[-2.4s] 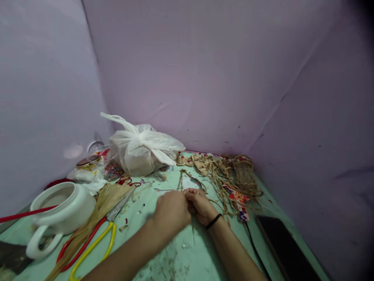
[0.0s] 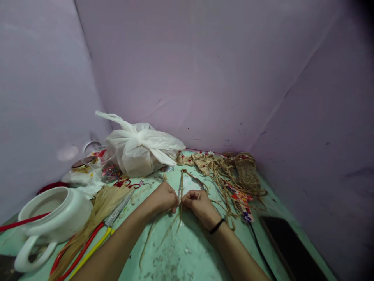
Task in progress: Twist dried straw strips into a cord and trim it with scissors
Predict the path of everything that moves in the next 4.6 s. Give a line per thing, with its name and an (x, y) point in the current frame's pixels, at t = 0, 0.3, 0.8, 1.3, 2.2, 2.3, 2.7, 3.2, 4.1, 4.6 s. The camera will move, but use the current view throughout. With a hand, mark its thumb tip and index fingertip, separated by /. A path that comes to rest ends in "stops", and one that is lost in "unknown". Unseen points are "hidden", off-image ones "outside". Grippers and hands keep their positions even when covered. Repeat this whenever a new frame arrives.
twisted straw cord: (181, 200) (181, 199) (182, 186) (181, 192) (181, 192) (183, 191) (181, 199) (182, 201) (180, 200) (180, 203)
left hand: (177, 203)/(176, 210) (178, 202)/(177, 207) (179, 202)/(179, 205) (186, 219)/(188, 217) unknown
right hand: (182, 201)/(184, 204) (182, 201)/(183, 204) (185, 203)/(184, 204) (182, 203)/(185, 207) (183, 203)/(184, 203) (182, 203)/(185, 204) (183, 203)/(185, 206) (188, 206)/(186, 211) (182, 204)/(187, 208) (182, 202)/(184, 206)

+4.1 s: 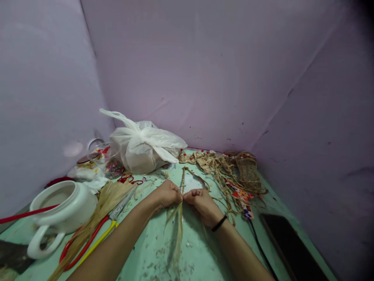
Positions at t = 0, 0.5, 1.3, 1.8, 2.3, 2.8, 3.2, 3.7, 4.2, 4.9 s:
dried straw strip: hidden hidden hidden hidden (159, 234) (163, 229) (175, 232) (183, 236) (193, 235) (197, 240)
left hand: (181, 200)/(181, 202) (171, 189)/(172, 191) (128, 188)/(130, 187) (140, 181)/(141, 182) (180, 200)/(178, 204) (181, 200)/(179, 203) (187, 198)/(179, 200) (191, 200)/(183, 203) (187, 199)/(183, 204) (185, 200)/(183, 202)

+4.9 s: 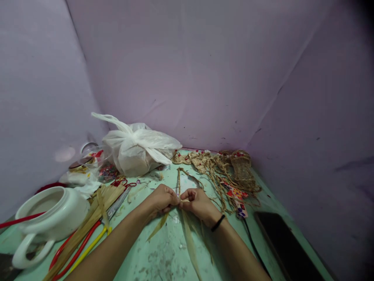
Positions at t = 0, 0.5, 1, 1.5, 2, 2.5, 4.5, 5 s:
twisted straw cord: (178, 199) (179, 200) (175, 200) (175, 200) (173, 200) (176, 190) (171, 203) (173, 204)
left hand: (179, 202)/(177, 204) (178, 204)/(175, 204) (175, 202)/(171, 201) (174, 203)/(175, 204) (168, 207)/(169, 210) (177, 212)/(176, 212) (172, 206)/(168, 209) (172, 209)/(171, 212)
right hand: (181, 206)/(181, 201) (186, 201)/(188, 208) (181, 211)/(177, 217) (176, 203)/(178, 207) (176, 202)/(177, 205) (177, 203)/(179, 204) (173, 200)/(168, 205) (176, 206)/(181, 212)

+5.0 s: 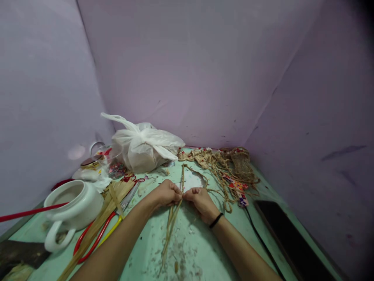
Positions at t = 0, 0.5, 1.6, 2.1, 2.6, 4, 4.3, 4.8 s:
twisted straw cord: (182, 194) (183, 187) (183, 198) (186, 197) (183, 202) (185, 195) (183, 197) (183, 200)
right hand: (184, 197)/(190, 201) (186, 197)/(187, 198) (186, 205)/(183, 210) (185, 210)/(189, 215) (196, 196)/(194, 197) (185, 198)/(188, 202) (186, 201)/(188, 203) (185, 206)/(186, 211)

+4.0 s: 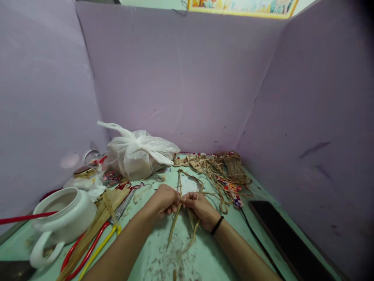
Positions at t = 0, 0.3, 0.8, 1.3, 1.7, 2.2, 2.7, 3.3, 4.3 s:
left hand: (180, 197)/(182, 203) (179, 207)/(179, 209) (180, 205)/(176, 207) (179, 207)/(178, 210) (168, 206)/(167, 210) (108, 195)/(109, 193) (114, 197)/(116, 195) (166, 213)/(181, 193) (175, 207)/(174, 210)
right hand: (181, 202)/(184, 206) (182, 205)/(184, 207) (182, 210)/(183, 215) (179, 205)/(180, 210) stops

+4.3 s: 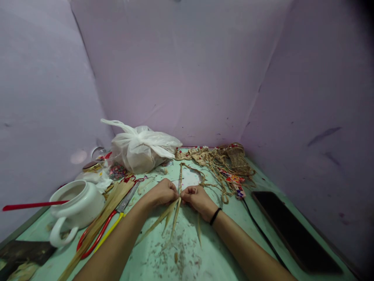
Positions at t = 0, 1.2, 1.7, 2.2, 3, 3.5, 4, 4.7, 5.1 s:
twisted straw cord: (180, 196) (182, 196) (182, 196) (179, 193) (179, 196) (179, 184) (179, 195) stops
dried straw strip: (159, 221) (198, 226) (198, 233) hidden hidden hidden hidden hidden hidden
left hand: (177, 198)/(176, 200) (183, 197)/(180, 200) (182, 197)/(178, 199) (178, 195)/(174, 196) (178, 198)/(178, 201) (182, 209)/(183, 207) (180, 199)/(180, 204) (179, 200)/(175, 202) (177, 200)/(177, 203)
right hand: (182, 198)/(182, 201) (183, 198)/(185, 201) (188, 199)/(188, 204) (181, 192)/(182, 197) (181, 197)/(183, 203) (183, 201)/(185, 202) (178, 200)/(180, 200) (181, 207)/(184, 213) (179, 200)/(181, 204)

